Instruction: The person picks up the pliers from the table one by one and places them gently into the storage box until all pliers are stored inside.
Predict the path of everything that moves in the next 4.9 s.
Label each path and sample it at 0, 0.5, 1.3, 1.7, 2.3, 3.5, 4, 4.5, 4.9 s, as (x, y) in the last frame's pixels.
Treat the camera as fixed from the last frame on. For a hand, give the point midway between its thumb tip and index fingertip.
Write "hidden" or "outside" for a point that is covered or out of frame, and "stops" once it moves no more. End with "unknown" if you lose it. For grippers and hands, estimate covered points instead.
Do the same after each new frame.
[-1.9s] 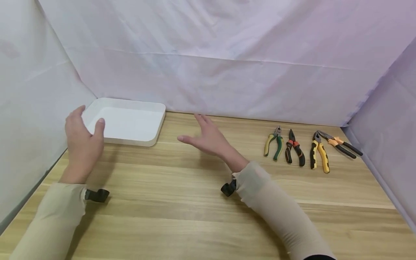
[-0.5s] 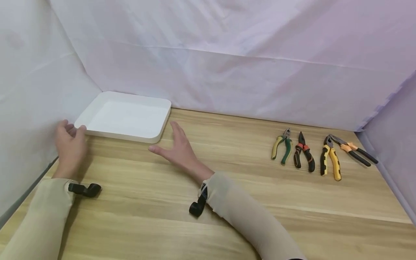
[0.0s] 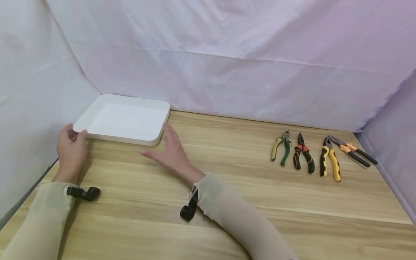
white plastic storage tray: (124, 118) (124, 119) (126, 121) (127, 121) (132, 122) (137, 123) (141, 124) (148, 125) (152, 125)
left hand: (73, 127) (74, 128) (86, 129) (87, 128) (91, 127) (95, 129) (100, 130) (107, 131) (112, 132)
right hand: (151, 136) (150, 135) (154, 136) (157, 135) (165, 134) (170, 136) (175, 137) (183, 137) (188, 137)

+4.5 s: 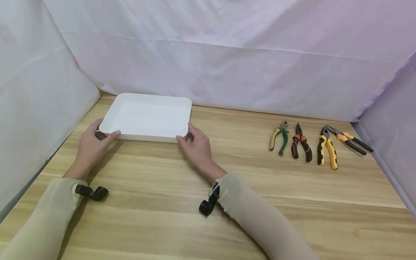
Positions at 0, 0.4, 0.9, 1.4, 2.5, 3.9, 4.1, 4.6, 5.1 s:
white plastic storage tray: (148, 117) (152, 117) (154, 118) (162, 118) (169, 119) (192, 120) (195, 120) (204, 120) (211, 120)
left hand: (108, 124) (112, 126) (117, 126) (123, 126) (132, 126) (158, 127) (161, 128) (171, 128) (178, 128)
right hand: (183, 130) (187, 129) (191, 130) (197, 130) (205, 130) (229, 132) (232, 132) (239, 134) (245, 134)

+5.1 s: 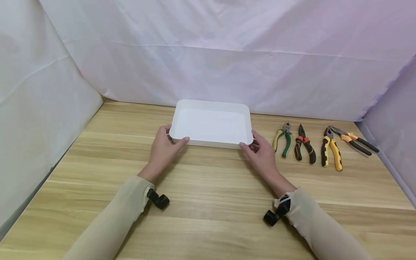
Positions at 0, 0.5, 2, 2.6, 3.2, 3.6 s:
white plastic storage tray: (212, 123) (218, 124) stops
left hand: (179, 132) (186, 132) (192, 126) stops
right hand: (246, 136) (253, 136) (258, 137) (258, 137) (262, 135) (273, 130)

